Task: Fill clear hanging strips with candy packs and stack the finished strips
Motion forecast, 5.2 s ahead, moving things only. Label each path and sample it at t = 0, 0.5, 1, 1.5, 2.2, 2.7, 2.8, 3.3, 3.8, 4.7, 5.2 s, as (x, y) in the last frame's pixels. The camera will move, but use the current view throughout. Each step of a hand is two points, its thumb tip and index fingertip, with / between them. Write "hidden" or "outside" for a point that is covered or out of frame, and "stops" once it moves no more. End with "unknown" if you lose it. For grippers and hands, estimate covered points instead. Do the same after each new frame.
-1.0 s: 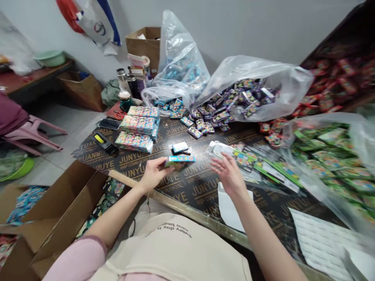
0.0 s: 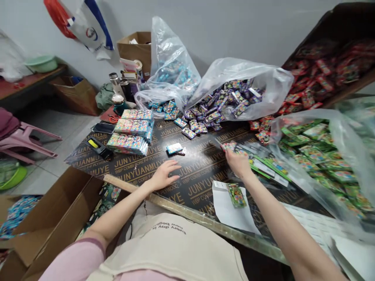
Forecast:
clear hanging candy strip: (233, 151) (187, 176) (190, 179) (187, 174) (197, 169) (187, 179) (188, 180) (174, 154) (183, 182) (201, 169) (200, 183)
left hand: (180, 176)/(183, 166) (181, 161)/(197, 170) (194, 177)/(197, 169) (190, 168)/(195, 168) (184, 164)/(193, 160) (184, 172)/(195, 172) (178, 165)/(194, 172) (177, 155)/(185, 146) (189, 179)/(193, 174) (193, 176)/(190, 170) (193, 163)/(195, 165)
right hand: (223, 154)/(225, 154) (193, 162)/(194, 150) (194, 177)/(193, 156) (193, 167)/(190, 161) (209, 152)/(210, 155) (199, 162)/(201, 158) (203, 162)/(204, 159) (184, 176)/(184, 180) (190, 174)/(191, 170) (198, 176)/(200, 168) (216, 166)/(204, 164)

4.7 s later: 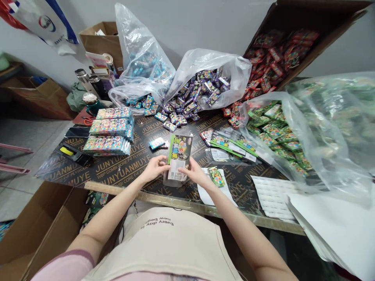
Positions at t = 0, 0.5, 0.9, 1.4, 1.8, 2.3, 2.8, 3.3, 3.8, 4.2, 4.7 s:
clear hanging candy strip: (178, 158) (178, 172) (178, 179) (182, 181) (182, 181) (150, 168) (146, 171) (146, 171) (150, 169) (148, 167) (147, 167)
blue candy pack: (156, 143) (156, 143) (156, 143) (156, 143) (156, 143) (157, 142) (157, 153) (168, 167) (172, 171) hidden hidden
purple candy pack: (162, 148) (162, 148) (162, 148) (162, 148) (162, 148) (162, 148) (162, 148) (162, 148) (162, 148) (162, 148) (158, 161)
left hand: (173, 167)/(171, 162) (171, 154)/(174, 156) (177, 163)/(177, 162) (180, 169)/(178, 165) (178, 170)/(180, 170) (133, 161)/(132, 159) (151, 150)/(158, 155) (169, 168)/(166, 158) (158, 180)/(161, 154) (156, 177)/(155, 150) (160, 164)/(157, 159)
right hand: (178, 166)/(180, 158) (192, 154)/(182, 154) (189, 164)/(187, 162) (188, 165)/(186, 165) (189, 170)/(187, 168) (160, 145)/(167, 132) (157, 161)/(163, 139) (170, 177)/(170, 154) (170, 182)/(170, 161) (167, 161)/(167, 148) (159, 157)/(159, 154)

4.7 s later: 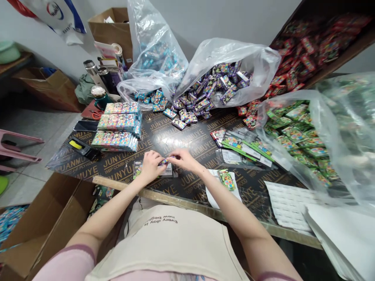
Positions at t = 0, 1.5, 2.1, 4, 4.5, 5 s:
clear hanging candy strip: (155, 168) (163, 169) stops
cardboard box of red candy packs: (319, 43) (319, 43) (319, 43) (320, 69) (302, 66) (319, 69)
left hand: (168, 165)/(165, 159) (171, 174)/(175, 159) (170, 174)/(175, 159) unknown
right hand: (168, 158)/(168, 154) (230, 119)/(242, 109) (244, 108)/(255, 101) (308, 107)/(306, 106) unknown

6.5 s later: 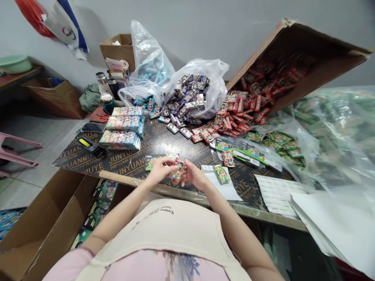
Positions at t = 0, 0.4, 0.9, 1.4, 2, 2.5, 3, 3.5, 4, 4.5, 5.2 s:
clear hanging candy strip: (160, 163) (160, 163) (165, 162) (169, 161) (161, 163) (164, 158) (161, 160) (171, 158) (186, 167) (189, 167) (195, 170)
red candy pack: (178, 172) (176, 167) (187, 164) hidden hidden hidden hidden hidden hidden hidden hidden
green candy pack: hidden hidden hidden hidden (252, 142) (196, 152) (188, 160) (184, 156) hidden hidden hidden
left hand: (179, 169)/(176, 165) (172, 162)/(172, 161) (171, 171)/(174, 149) (178, 168)/(177, 147) (179, 162)/(175, 149) (191, 149)/(188, 150) (175, 168)/(173, 152) (172, 171)/(172, 145) (181, 151)/(182, 155) (187, 153)/(185, 153) (193, 158)/(195, 160)
right hand: (184, 161)/(173, 165) (176, 177)/(178, 157) (187, 171)/(190, 154) (214, 155)/(217, 146) (255, 145)/(253, 142) (197, 157)/(201, 154) (188, 168)/(190, 153) (187, 166)/(189, 145) (194, 150)/(197, 147) (198, 153)/(196, 153) (208, 159)/(203, 154)

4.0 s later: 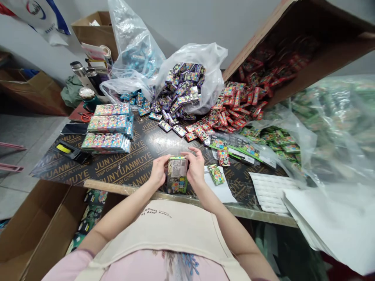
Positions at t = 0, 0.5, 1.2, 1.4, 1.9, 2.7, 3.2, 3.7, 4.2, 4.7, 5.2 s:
clear hanging candy strip: (178, 174) (181, 175) (188, 178) (188, 178) (188, 178) (186, 179) (185, 179) (160, 168) (171, 163) (166, 176) (162, 177)
left hand: (171, 155)/(173, 158) (179, 158)/(176, 157) (185, 163)/(188, 165) (184, 163)/(187, 166) (184, 163)/(187, 166) (183, 163)/(184, 165) (187, 166)/(183, 166) (162, 172)/(171, 161) (173, 161)/(178, 149) (168, 163)/(169, 162) (167, 164)/(164, 164)
right hand: (186, 153)/(190, 149) (191, 157)/(188, 156) (202, 163)/(197, 156) (209, 168)/(217, 157) (204, 167)/(201, 166) (196, 158)/(198, 160) (182, 161)/(186, 161) (199, 168)/(197, 167) (202, 164)/(199, 164) (173, 158)/(177, 159) (167, 160)/(170, 162)

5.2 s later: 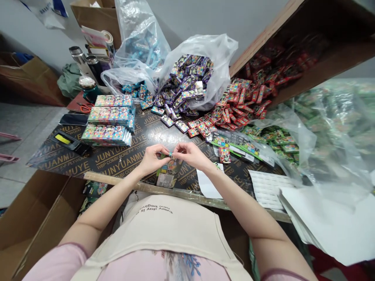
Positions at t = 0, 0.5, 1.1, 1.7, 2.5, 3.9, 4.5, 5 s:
clear hanging candy strip: (168, 170) (167, 168) (105, 132) (112, 129) stops
clear hanging candy strip: hidden hidden hidden hidden hidden (242, 142) (246, 149) (166, 186)
clear bag of blue candy packs: (138, 48) (138, 48) (138, 48) (138, 48) (148, 48) (144, 48) stops
left hand: (171, 158)/(168, 157) (171, 163)/(169, 157) (120, 143)/(120, 131) (145, 63)/(127, 41) (145, 56)/(141, 50) (166, 122)/(164, 112) (179, 166)/(180, 156) (169, 177)/(181, 180)
right hand: (171, 154)/(175, 156) (176, 149)/(177, 144) (160, 147)/(160, 148) (168, 137)/(169, 131) (167, 132)/(167, 127) (251, 143)/(247, 136) (255, 148)/(249, 146) (180, 165)/(179, 158)

